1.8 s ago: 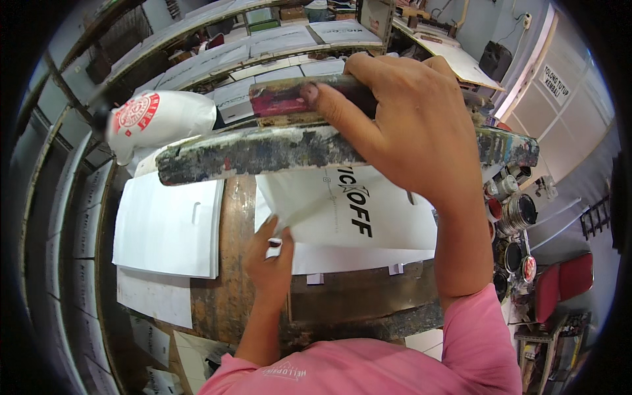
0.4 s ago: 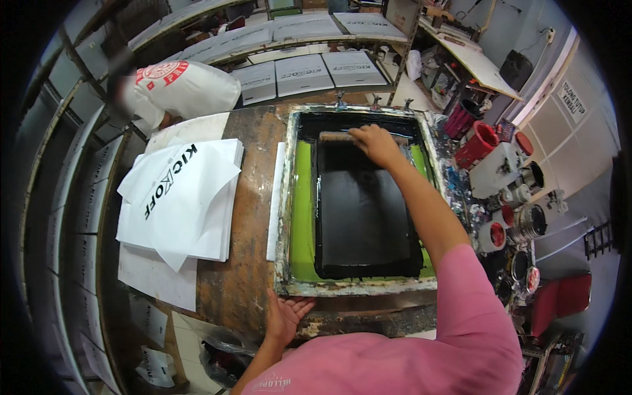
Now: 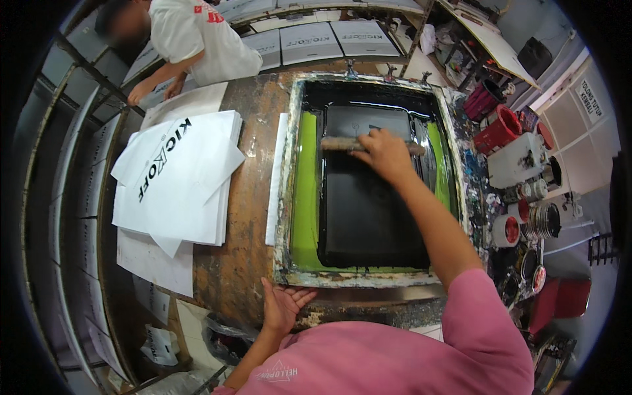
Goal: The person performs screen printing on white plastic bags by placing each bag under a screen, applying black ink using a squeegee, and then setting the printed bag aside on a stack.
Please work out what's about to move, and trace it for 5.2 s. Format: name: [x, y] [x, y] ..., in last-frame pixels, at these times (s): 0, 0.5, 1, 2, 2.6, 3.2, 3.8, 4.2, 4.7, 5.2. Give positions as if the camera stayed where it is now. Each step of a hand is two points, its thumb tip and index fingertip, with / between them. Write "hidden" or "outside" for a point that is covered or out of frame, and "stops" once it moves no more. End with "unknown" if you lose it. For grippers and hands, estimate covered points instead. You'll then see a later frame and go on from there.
wooden squeegee: [373, 146] [381, 257] [428, 222] [461, 80] [402, 225] [376, 210] [372, 145] [394, 262] [468, 152] [481, 96]
screen printing frame with green mesh: [370, 183] [370, 183] [397, 169] [403, 123] [380, 177] [375, 179] [375, 179] [395, 191] [433, 168] [459, 142]
white plastic bag: [370, 250] [370, 250] [370, 250] [315, 193] [189, 181] stops
white plastic bag: hidden hidden hidden [474, 257] [474, 257] [474, 257] [474, 257] [474, 257] [474, 257] [406, 229]
left hand: [260, 276]/[296, 272] [262, 268]/[300, 261] [290, 281]/[292, 233] [208, 216]/[192, 193] [231, 274]/[271, 227] [252, 272]/[287, 265] [251, 268]/[286, 259] [241, 278]/[278, 259] [330, 257]/[298, 223] [330, 242]/[305, 212]
right hand: [355, 155]/[365, 143] [362, 269]/[374, 254] [385, 226]/[418, 211] [438, 70]/[469, 66] [383, 237]/[403, 196] [360, 222]/[364, 202] [350, 150]/[361, 140] [368, 272]/[381, 252] [406, 154]/[446, 132] [418, 87]/[457, 89]

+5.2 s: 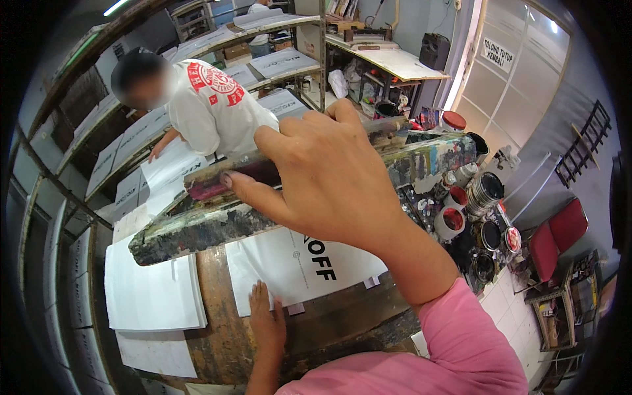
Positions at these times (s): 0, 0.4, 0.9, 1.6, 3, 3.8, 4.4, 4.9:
wooden squeegee: [296, 158] [304, 164] [299, 156] [300, 169] [310, 234] [333, 295] [301, 202] [271, 146]
screen printing frame with green mesh: [306, 193] [305, 199] [297, 191] [297, 205] [310, 240] [311, 243] [302, 194] [287, 168]
white plastic bag: [301, 265] [302, 274] [293, 275] [179, 292] [164, 296] [164, 296] [164, 296] hidden
white plastic bag: hidden hidden [305, 261] [305, 261] [305, 261] [305, 261] [305, 261] [299, 240]
left hand: [288, 299]/[262, 283] [296, 304]/[258, 289] [259, 271]/[248, 254] [125, 303]/[116, 292] [240, 340]/[272, 328] [229, 333]/[261, 317] [297, 307]/[260, 289] [259, 269]/[241, 258]
right hand: [245, 183]/[283, 162] [250, 189]/[279, 162] [250, 174]/[288, 153] [250, 189]/[283, 158] [299, 248]/[297, 233] [316, 309]/[320, 295] [265, 219]/[294, 194] [244, 162]/[279, 148]

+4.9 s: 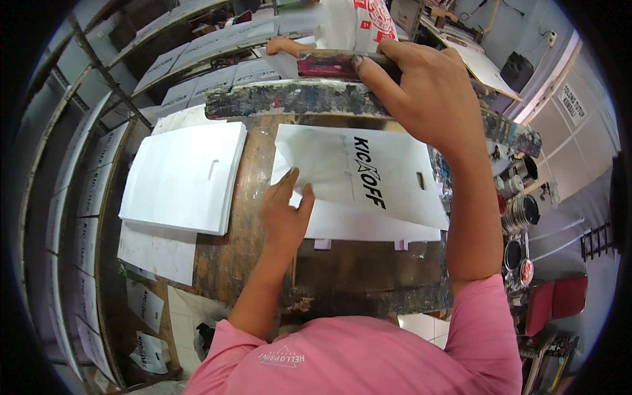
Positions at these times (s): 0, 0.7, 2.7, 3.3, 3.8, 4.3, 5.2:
wooden squeegee: [390, 69] [387, 84] [384, 238] [404, 98] [405, 64] [406, 86] [362, 125]
screen printing frame with green mesh: [375, 104] [372, 118] [365, 180] [377, 131] [371, 102] [369, 117] [355, 183]
white plastic bag: [357, 176] [206, 203] [201, 183] [201, 183] [201, 183] [201, 183] hidden
white plastic bag: [355, 225] [355, 225] [355, 225] [355, 225] [356, 175] [225, 203] [194, 194]
left hand: [307, 191]/[293, 174] [143, 210]/[132, 195] [237, 269]/[278, 249] [319, 251]/[286, 221] [288, 197]/[276, 177] [146, 222]/[133, 205] [256, 263]/[285, 261]
right hand: [366, 69]/[392, 76] [353, 80]/[384, 80] [362, 246]/[373, 230] [379, 98]/[406, 96] [383, 62]/[408, 62] [373, 82]/[395, 62] [355, 129]/[351, 121]

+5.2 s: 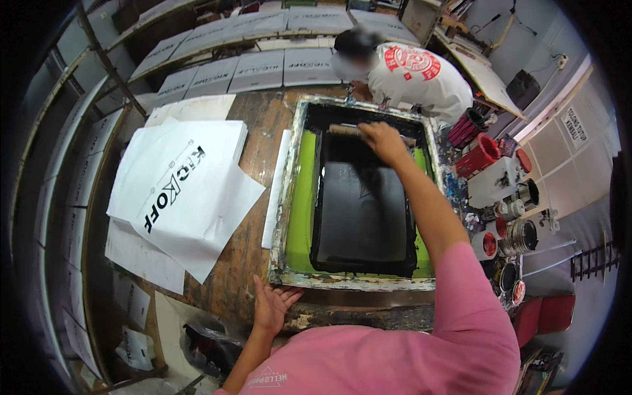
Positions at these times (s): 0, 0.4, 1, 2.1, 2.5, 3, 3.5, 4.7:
wooden squeegee: [371, 134] [369, 167] [372, 254] [431, 95] [434, 103] [425, 134] [379, 261] [377, 251]
screen printing frame with green mesh: [360, 193] [360, 193] [360, 193] [388, 123] [390, 131] [387, 148] [368, 202] [367, 194]
white plastic bag: hidden hidden hidden [359, 205] [317, 212] [192, 214] [161, 224] [161, 224]
left hand: [252, 276]/[282, 272] [251, 275]/[281, 274] [255, 267]/[283, 263] [326, 226]/[305, 202] [231, 231]/[219, 215] [126, 222]/[109, 209] [246, 273]/[290, 267] [258, 274]/[287, 268]
right hand: [364, 137]/[361, 128] [353, 174]/[360, 162] [354, 263]/[366, 250] [432, 94]/[443, 89] [427, 105]/[446, 100] [410, 138]/[432, 127] [362, 274]/[371, 258] [358, 259]/[369, 245]

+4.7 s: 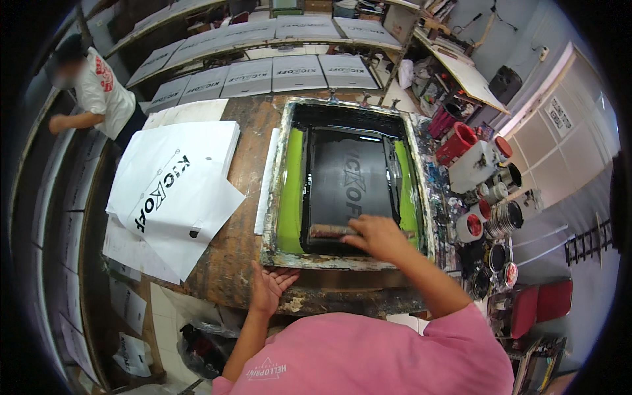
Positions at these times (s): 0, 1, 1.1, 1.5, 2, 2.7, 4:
wooden squeegee: [361, 233] [400, 96] [403, 85] [405, 91] [403, 97] [354, 145] [363, 240]
screen printing frame with green mesh: [349, 181] [369, 129] [369, 119] [372, 125] [375, 124] [347, 184] [360, 184]
white plastic bag: hidden [345, 195] [345, 187] [303, 196] [178, 205] [181, 198] [181, 198]
left hand: [250, 261]/[278, 258] [316, 247]/[286, 219] [316, 229]/[292, 205] [215, 212]/[207, 196] [119, 202]/[100, 195] [256, 258]/[283, 261] [246, 253]/[274, 246]
right hand: [344, 240]/[354, 229] [385, 95]/[400, 84] [386, 84]/[401, 73] [386, 90]/[403, 77] [376, 91]/[397, 70] [350, 150]/[345, 137] [343, 252]/[354, 234]

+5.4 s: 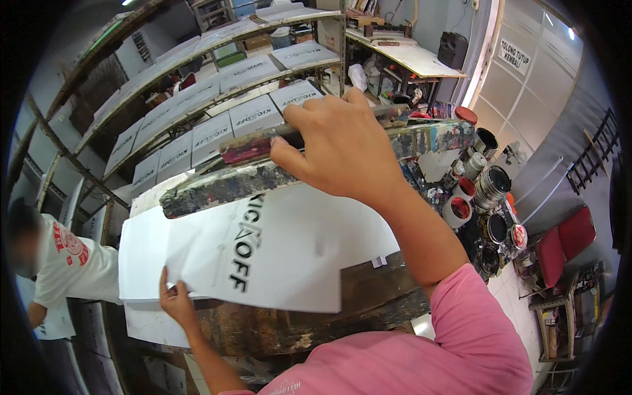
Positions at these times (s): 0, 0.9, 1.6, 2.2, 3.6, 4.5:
wooden squeegee: [311, 133] [347, 273] [311, 178] [347, 270] [305, 123] [338, 222]
screen printing frame with green mesh: [316, 163] [323, 215] [323, 215] [323, 215] [305, 160] [314, 201]
white plastic bag: [255, 247] [173, 258] [173, 258] [173, 258] [173, 258] hidden
white plastic bag: [367, 235] hidden hidden hidden [301, 222] [163, 286]
left hand: [179, 283]/[165, 267] [243, 309]/[278, 301] [253, 316]/[278, 315] [253, 309]/[279, 301] [241, 259]/[226, 244] [204, 307]/[238, 276]
right hand: [279, 140]/[306, 134] [333, 290]/[337, 272] [298, 190]/[305, 179] [333, 281]/[338, 267] [276, 128]/[309, 117] [319, 244]/[315, 206]

